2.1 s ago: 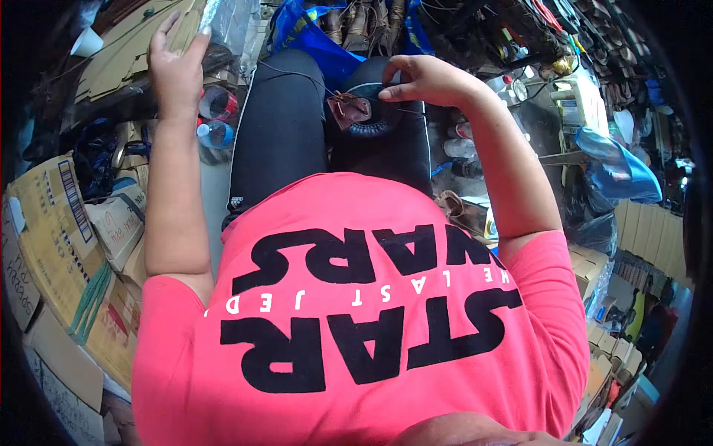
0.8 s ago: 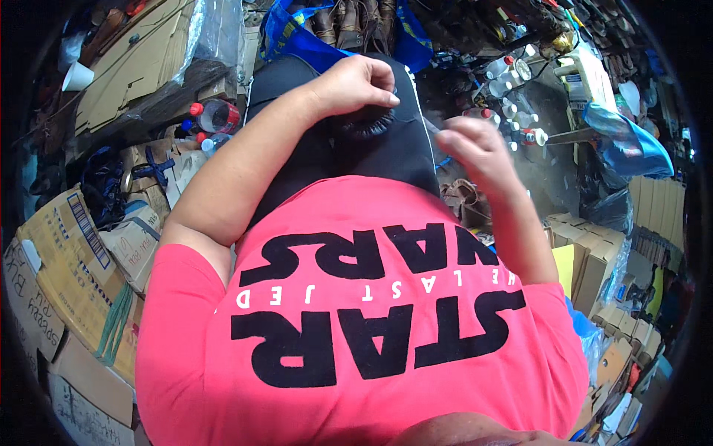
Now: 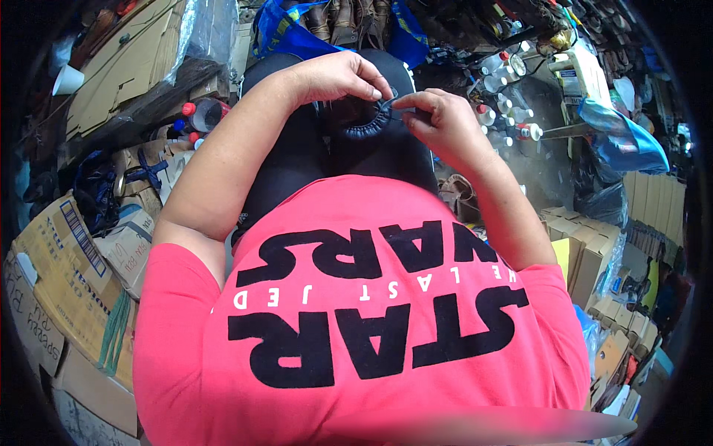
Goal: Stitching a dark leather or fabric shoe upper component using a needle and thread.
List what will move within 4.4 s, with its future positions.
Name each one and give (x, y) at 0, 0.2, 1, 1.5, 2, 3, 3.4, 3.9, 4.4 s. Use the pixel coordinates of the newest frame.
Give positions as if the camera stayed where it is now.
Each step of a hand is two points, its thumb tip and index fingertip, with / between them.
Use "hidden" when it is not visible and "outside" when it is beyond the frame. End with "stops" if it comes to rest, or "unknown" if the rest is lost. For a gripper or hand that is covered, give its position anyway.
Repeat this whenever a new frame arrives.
thread with needles: (392, 104) (393, 104) (389, 106) (375, 109) (383, 110) (387, 110) stops
left hand: (379, 100)/(389, 98) (381, 101)/(392, 101) (382, 104)/(390, 98) (351, 112)/(359, 102) (358, 113)/(368, 105) (356, 110)/(369, 103) (367, 113)/(375, 108) (372, 111)/(375, 100) (369, 110)/(361, 109)
right hand: (410, 117)/(399, 106) (413, 116)/(405, 106) (404, 119)/(394, 108) (408, 133)/(395, 115) (411, 127)/(398, 111) (414, 118)/(397, 110) (409, 125)/(394, 111) (401, 120)/(392, 105) (402, 110)/(406, 107)

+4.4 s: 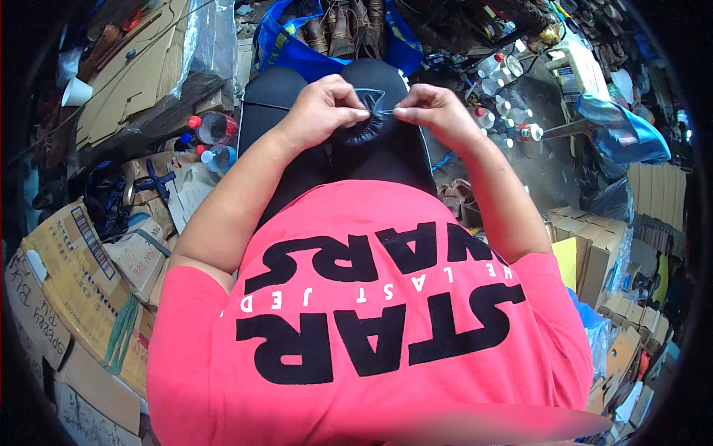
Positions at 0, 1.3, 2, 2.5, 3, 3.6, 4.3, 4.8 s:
dark leather shoe upper: (363, 120) (355, 119) (353, 113) (352, 110) (358, 111) (355, 111) (359, 119) (364, 123)
thread with needles: (383, 113) (379, 109) (401, 100) (384, 111) (392, 112) (395, 102) (388, 108) (391, 118)
left hand: (365, 117)/(358, 117) (343, 121)/(346, 117) (362, 145)/(366, 149) (33, 146)/(30, 144) (343, 120)/(346, 106) (335, 99)/(341, 76) (379, 109)/(379, 107) (372, 118)/(387, 112)
right hand: (397, 115)/(401, 113) (406, 121)/(405, 118) (440, 43)/(418, 59) (557, 182)/(561, 176) (403, 121)/(401, 122) (428, 102)/(417, 91) (396, 118)/(390, 109) (399, 129)/(394, 120)

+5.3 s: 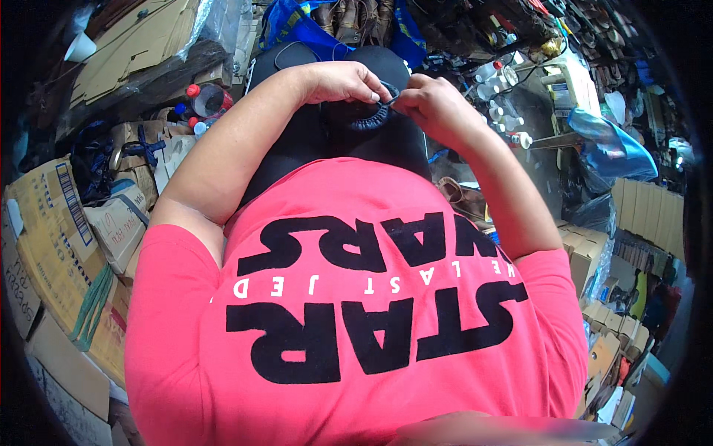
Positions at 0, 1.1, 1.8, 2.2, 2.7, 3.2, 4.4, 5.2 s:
dark leather shoe upper: (361, 110) (367, 101) (363, 96) (363, 96) (373, 101) (370, 111) (364, 105) (364, 106)
thread with needles: (391, 103) (386, 100) (401, 100) (396, 99) (380, 92) (400, 114) (390, 101) (386, 100)
left hand: (374, 106)/(388, 104) (353, 96)/(351, 89) (339, 34)/(345, 56) (292, 76)/(294, 48) (361, 109)/(360, 98) (395, 100)/(387, 93) (378, 94)/(384, 94) (377, 99)/(384, 95)
right hand: (408, 107)/(400, 104) (398, 102)/(405, 98) (452, 81)/(451, 103) (449, 87)/(447, 72) (385, 84)/(391, 95) (407, 118)/(423, 125) (410, 111)/(400, 102) (399, 111)/(392, 104)

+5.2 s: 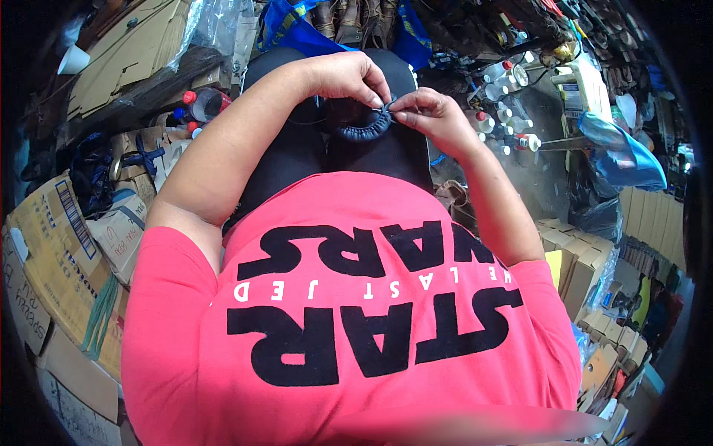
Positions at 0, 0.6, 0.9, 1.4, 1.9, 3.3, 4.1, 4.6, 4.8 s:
dark leather shoe upper: (361, 116) (363, 115) (366, 117) (366, 117) (367, 121) (371, 115) (374, 116) (360, 116) (343, 115)
thread with needles: (385, 108) (369, 116) (379, 115) (380, 114) (384, 117) (411, 115) (411, 111) (376, 104) (383, 113)
left hand: (376, 107)/(383, 102) (344, 116)/(351, 108) (354, 115)/(359, 107) (349, 113)/(362, 104) (360, 115)/(372, 108) (371, 105)/(375, 102) (371, 109)/(373, 105) (353, 115)/(356, 111) (318, 120)/(324, 116)
right hand: (399, 120)/(392, 112) (401, 138)/(388, 117) (405, 136)/(391, 117) (415, 123)/(393, 115) (405, 127)/(391, 116) (439, 133)/(442, 134) (440, 92)/(444, 87) (393, 120)/(393, 115) (415, 125)/(415, 122)

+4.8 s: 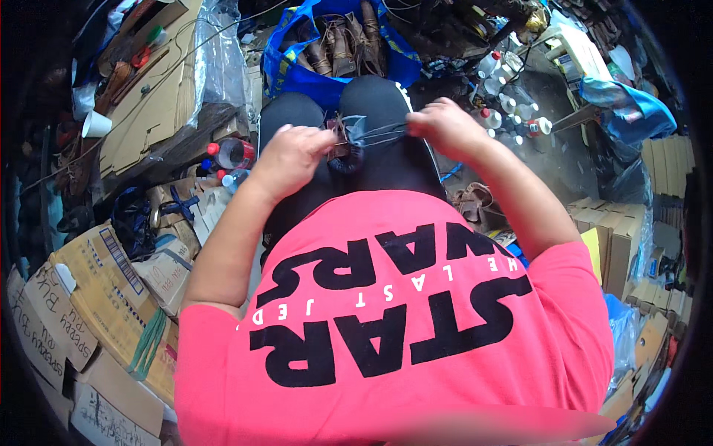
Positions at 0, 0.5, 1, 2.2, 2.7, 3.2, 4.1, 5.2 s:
dark leather shoe upper: (346, 143) (324, 141) (324, 141) (366, 127) (347, 131) (347, 131) (359, 132) (361, 143)
thread with needles: (382, 133) (375, 126) (331, 144) (319, 110) (389, 119) (382, 117) (399, 111) (389, 130)
left hand: (326, 151)/(330, 147) (257, 169)/(260, 163) (307, 152)/(307, 150) (168, 88)/(186, 89) (210, 151)/(206, 145) (175, 121)/(173, 104) (362, 115)/(368, 100) (373, 129)/(382, 127)
right hand: (416, 137)/(415, 134) (479, 114)/(480, 114) (385, 71)/(387, 58) (386, 111)/(397, 114) (482, 137)/(478, 129) (528, 161)/(523, 146) (425, 107)/(412, 95) (399, 138)/(394, 128)

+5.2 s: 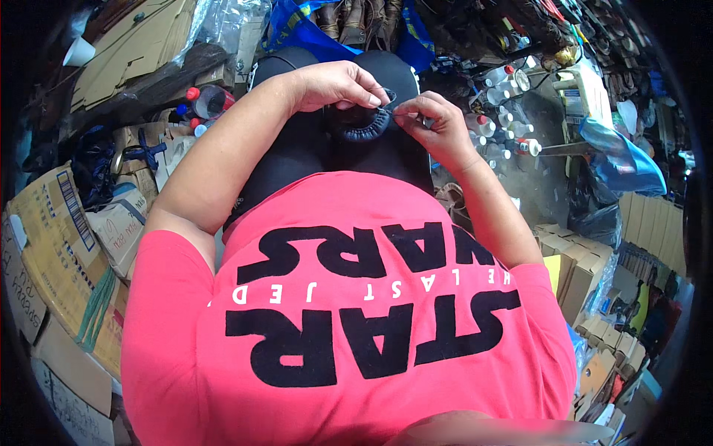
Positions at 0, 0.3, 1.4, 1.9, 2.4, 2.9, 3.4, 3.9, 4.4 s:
thread with needles: (393, 113) (391, 112) (385, 111) (394, 105) (403, 105) (382, 103) (386, 113) (398, 125) (388, 113)
left hand: (378, 107)/(386, 107) (375, 110)/(390, 109) (352, 105)/(352, 92) (323, 29)/(332, 53) (228, 63)/(228, 36) (360, 143)/(354, 120) (371, 143)/(367, 120) (368, 140)/(358, 122) (377, 103)/(378, 99)
right hand: (401, 123)/(399, 112) (408, 121)/(399, 113) (401, 121)/(403, 109) (454, 68)/(451, 92) (468, 124)/(468, 102) (386, 104)/(399, 107) (388, 101)/(401, 110) (418, 137)/(435, 149) (412, 126)/(399, 112)

